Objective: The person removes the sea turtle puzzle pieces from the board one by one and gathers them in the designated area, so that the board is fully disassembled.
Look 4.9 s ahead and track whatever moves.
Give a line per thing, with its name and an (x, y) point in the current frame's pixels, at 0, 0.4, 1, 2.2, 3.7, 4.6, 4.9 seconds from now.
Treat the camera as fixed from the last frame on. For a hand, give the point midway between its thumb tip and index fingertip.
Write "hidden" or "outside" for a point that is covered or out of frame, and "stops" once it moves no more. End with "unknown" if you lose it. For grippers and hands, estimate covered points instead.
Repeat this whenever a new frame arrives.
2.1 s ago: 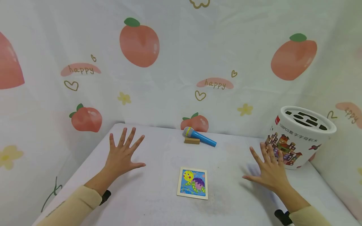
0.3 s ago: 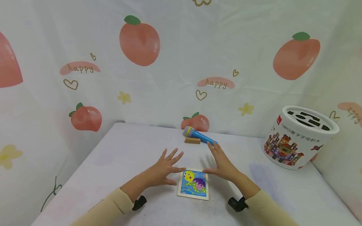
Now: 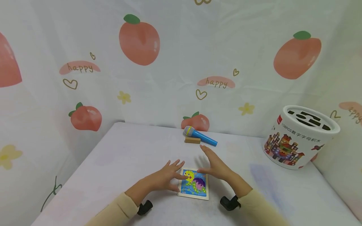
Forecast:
puzzle corner piece with yellow turtle face: (188, 175) (188, 175) (187, 174) (187, 174) (195, 171) (214, 172) (217, 173)
right hand: (197, 159) (189, 167) (183, 173) (184, 173) (194, 168) (214, 169) (216, 172)

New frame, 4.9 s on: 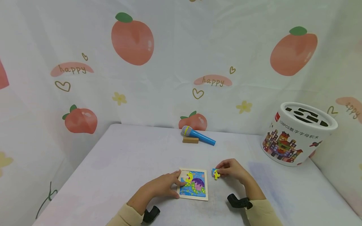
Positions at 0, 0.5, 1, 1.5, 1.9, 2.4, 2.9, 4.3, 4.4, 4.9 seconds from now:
right hand: (215, 171) (215, 173) (216, 174) (214, 174) (214, 174) (207, 170) (191, 174) stops

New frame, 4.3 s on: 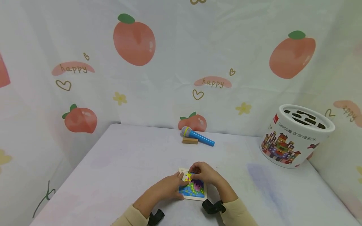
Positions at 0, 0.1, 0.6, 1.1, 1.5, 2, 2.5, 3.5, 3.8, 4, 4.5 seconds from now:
blue and yellow puzzle edge piece: (191, 176) (191, 176) (191, 176) (191, 175) (192, 175) (195, 173) (209, 172) (225, 175) stops
right hand: (188, 177) (189, 176) (189, 175) (190, 174) (190, 174) (194, 171) (208, 171) (225, 173) (225, 174) (225, 175) (225, 178)

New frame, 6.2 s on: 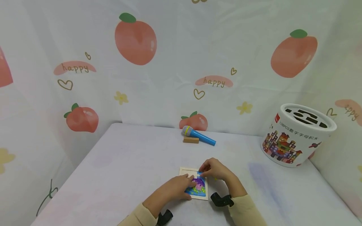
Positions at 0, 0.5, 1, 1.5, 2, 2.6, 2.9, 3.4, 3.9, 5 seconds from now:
blue puzzle corner piece: (201, 175) (201, 175) (200, 174) (200, 175) (201, 175) (201, 175) (201, 176) (201, 174) (201, 174) (234, 174)
right hand: (198, 175) (197, 175) (196, 175) (197, 174) (197, 173) (197, 173) (197, 174) (198, 173) (199, 173) (234, 173)

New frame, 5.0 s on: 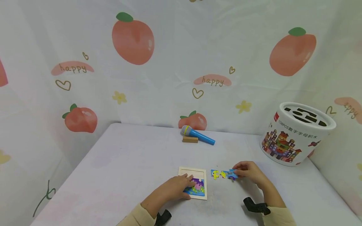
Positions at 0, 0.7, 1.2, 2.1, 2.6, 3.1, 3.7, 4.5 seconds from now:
right hand: (233, 172) (236, 174) (235, 176) (235, 177) (228, 171) (202, 173) (184, 180) (184, 180)

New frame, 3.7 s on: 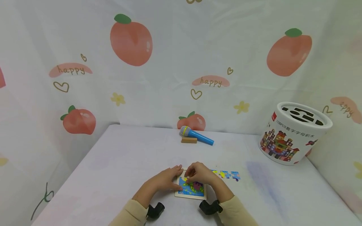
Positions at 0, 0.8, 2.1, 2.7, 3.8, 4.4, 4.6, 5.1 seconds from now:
blue puzzle piece with turtle neck and flipper: (184, 181) (184, 181) (193, 182) (209, 183) (215, 184) stops
right hand: (183, 180) (183, 181) (192, 180) (208, 182) (215, 187) (215, 188) (215, 186) (208, 178)

